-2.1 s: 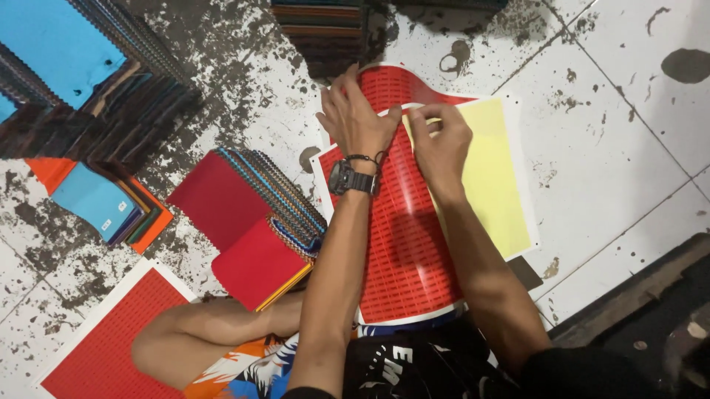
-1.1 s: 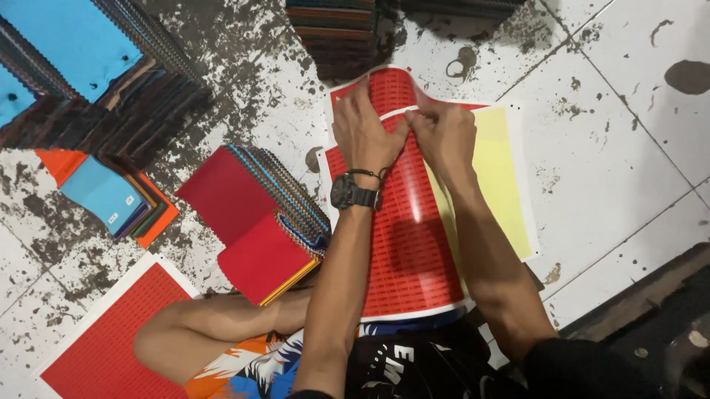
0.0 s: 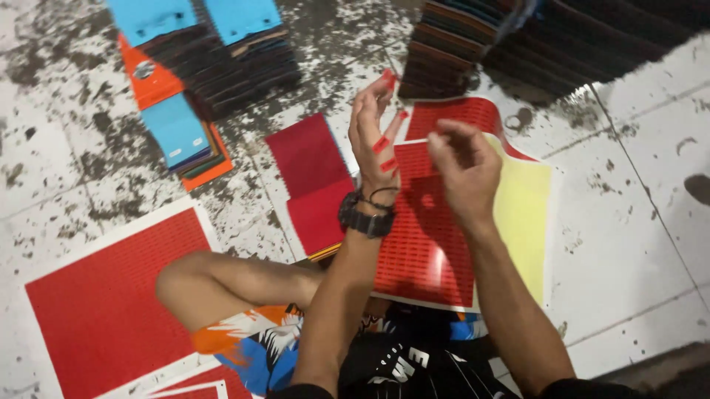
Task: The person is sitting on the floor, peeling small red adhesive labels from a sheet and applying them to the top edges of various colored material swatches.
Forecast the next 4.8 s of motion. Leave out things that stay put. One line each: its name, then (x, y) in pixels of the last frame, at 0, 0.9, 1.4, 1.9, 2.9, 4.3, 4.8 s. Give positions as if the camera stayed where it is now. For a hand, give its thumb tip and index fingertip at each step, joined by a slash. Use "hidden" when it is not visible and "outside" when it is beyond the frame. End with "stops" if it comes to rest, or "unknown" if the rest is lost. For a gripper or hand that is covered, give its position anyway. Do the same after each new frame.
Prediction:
stack of colored fabric swatches: (314, 188) (314, 188) (330, 187) stops
small red label: (380, 144) (264, 189) hidden hidden (273, 182) hidden (262, 181)
small red label: (388, 165) (269, 206) hidden hidden (272, 197) hidden (263, 196)
left hand: (368, 100)/(386, 83) (241, 147)/(246, 130) (257, 172)/(266, 154) (269, 164)/(283, 151) (259, 159)/(254, 126) (257, 165)/(268, 140) (254, 155)/(228, 124)
right hand: (434, 137)/(440, 125) (294, 144)/(292, 142) (286, 143)/(290, 146) (302, 150)/(306, 145) (289, 152)/(286, 147) (290, 132)/(293, 132) (289, 147)/(286, 142)

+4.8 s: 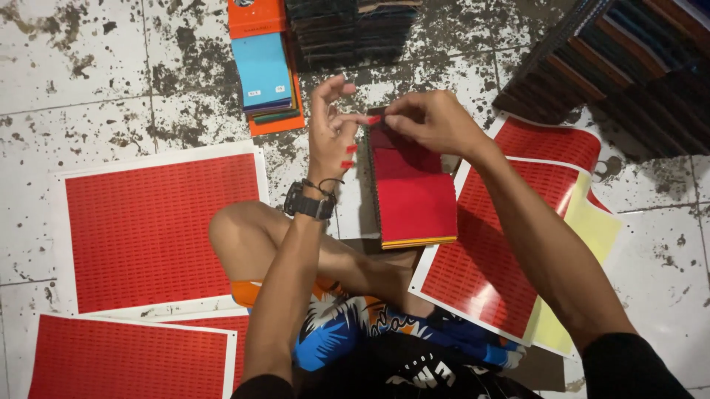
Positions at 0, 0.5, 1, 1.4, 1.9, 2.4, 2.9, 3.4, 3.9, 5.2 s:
small red label: hidden hidden hidden hidden (349, 114) (380, 120) (379, 115) (380, 114) hidden hidden
small red label: (352, 149) hidden hidden hidden (346, 147) (353, 142) (353, 144) (352, 146) (352, 147) (379, 117)
left hand: (351, 120)/(341, 80) (352, 126)/(358, 87) (351, 131)/(372, 125) (350, 129)/(369, 121) (344, 118)/(341, 75) (362, 117)/(364, 80) (347, 132)/(364, 122) (357, 126)/(373, 111) (342, 121)/(348, 104) (354, 126)/(363, 121)
right hand: (391, 122)/(387, 117) (388, 119)/(388, 120) (393, 124)/(391, 124) (401, 112)/(399, 109) (409, 141)/(409, 141) (393, 129)/(391, 128) (388, 119)/(387, 121) (395, 113)/(402, 113) (389, 113)/(400, 112) (388, 119)/(389, 122)

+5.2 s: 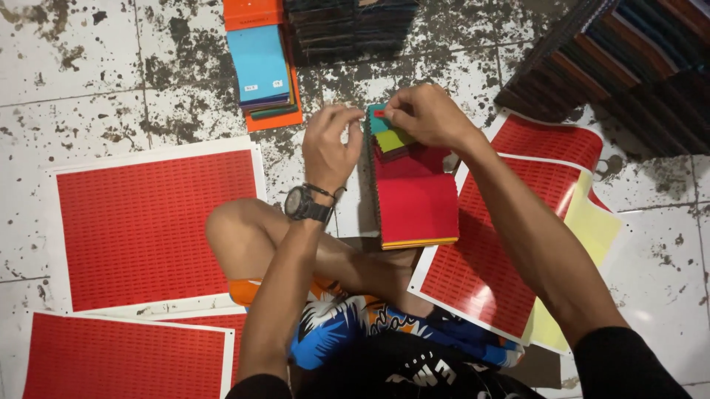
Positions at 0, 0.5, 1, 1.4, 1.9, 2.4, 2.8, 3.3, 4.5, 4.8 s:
small red label: hidden hidden (350, 161) (375, 133) (378, 126) (383, 113) (382, 111) (383, 110) hidden hidden
left hand: (354, 122)/(363, 116) (364, 131)/(375, 117) (341, 112)/(352, 102) (372, 73)/(386, 69) (351, 79)/(356, 71) (346, 111)/(357, 109) (358, 129)/(374, 117) (361, 125)/(374, 114) (361, 58)/(389, 58) (342, 72)/(342, 64)
right hand: (389, 115)/(390, 118) (401, 115)/(401, 111) (393, 109)/(404, 109) (391, 130)/(383, 129) (387, 129)/(383, 133) (390, 112)/(394, 114) (390, 114)/(391, 117) (401, 109)/(394, 93) (397, 130)/(395, 132) (400, 114)/(400, 125)

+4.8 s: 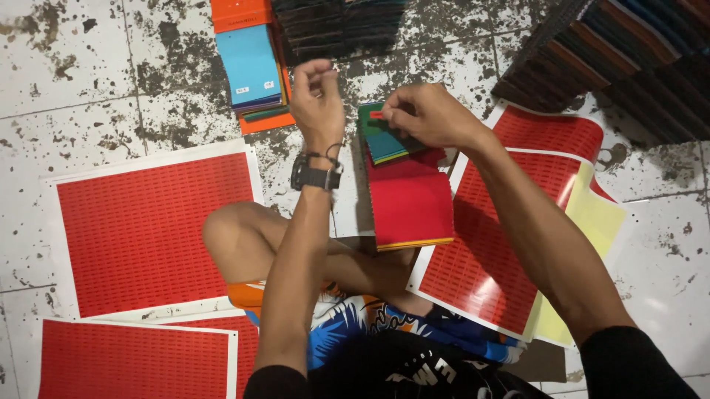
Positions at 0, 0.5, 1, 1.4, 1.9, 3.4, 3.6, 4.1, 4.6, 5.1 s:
left hand: (329, 72)/(328, 64) (349, 126)/(361, 115) (354, 127)/(365, 114) (354, 126)/(359, 95) (357, 142)/(376, 116) (374, 149)/(379, 142) (375, 144)/(381, 141) (366, 179)/(351, 147) (348, 180)/(336, 148) (515, 310)/(529, 273)
right hand: (388, 114)/(388, 125) (380, 113)/(381, 116) (399, 111)/(399, 95) (398, 109)/(413, 112) (421, 172)/(376, 103) (433, 225)/(416, 221) (412, 253)/(408, 232) (447, 151)/(444, 118) (455, 163)/(460, 129) (607, 149)/(620, 130)

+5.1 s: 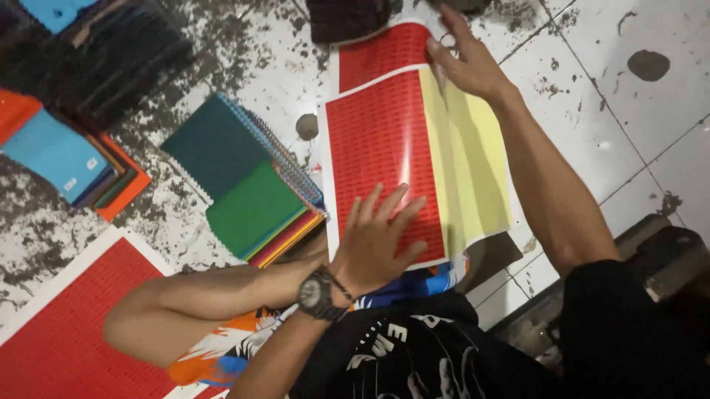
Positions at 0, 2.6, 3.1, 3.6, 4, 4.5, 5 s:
red label sheet with wide yellow strip: (413, 166) (527, 119) stops
red label sheet with small yellow gap: (385, 53) hidden (434, 117) (415, 130) (419, 120) (425, 121) (408, 111)
left hand: (422, 239)/(420, 198) (437, 216)/(420, 146) (381, 184)/(353, 147) (436, 199)/(434, 156) (435, 195)/(426, 149) (444, 179)/(465, 160) (432, 170)/(449, 142)

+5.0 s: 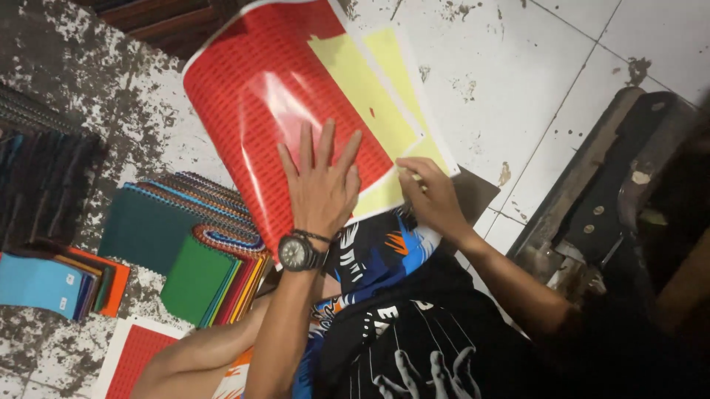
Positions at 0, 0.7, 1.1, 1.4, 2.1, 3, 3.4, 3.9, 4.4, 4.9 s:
red label sheet with small yellow gap: (302, 124) (290, 124) (287, 125) (287, 124) (287, 127) (295, 125) (292, 126) (294, 129) (294, 129) (300, 124)
small red label: hidden hidden hidden hidden hidden (378, 161) (373, 164) (380, 136) (364, 147) hidden
left hand: (353, 168)/(357, 134) (356, 172)/(345, 140) (364, 176)/(375, 152) (369, 174)/(373, 150) (384, 173)/(377, 153) (367, 169)/(372, 141) (367, 170)/(366, 140) (371, 160)/(344, 130) (368, 157)/(335, 128) (365, 154)/(339, 111)
right hand: (401, 177)/(396, 162) (385, 169)/(384, 158) (379, 171)/(386, 159) (379, 169)/(383, 161) (392, 161)/(389, 157) (374, 168)/(384, 161) (374, 168)/(382, 162) (388, 164)/(382, 136) (389, 167)/(382, 138) (373, 163)/(381, 157)

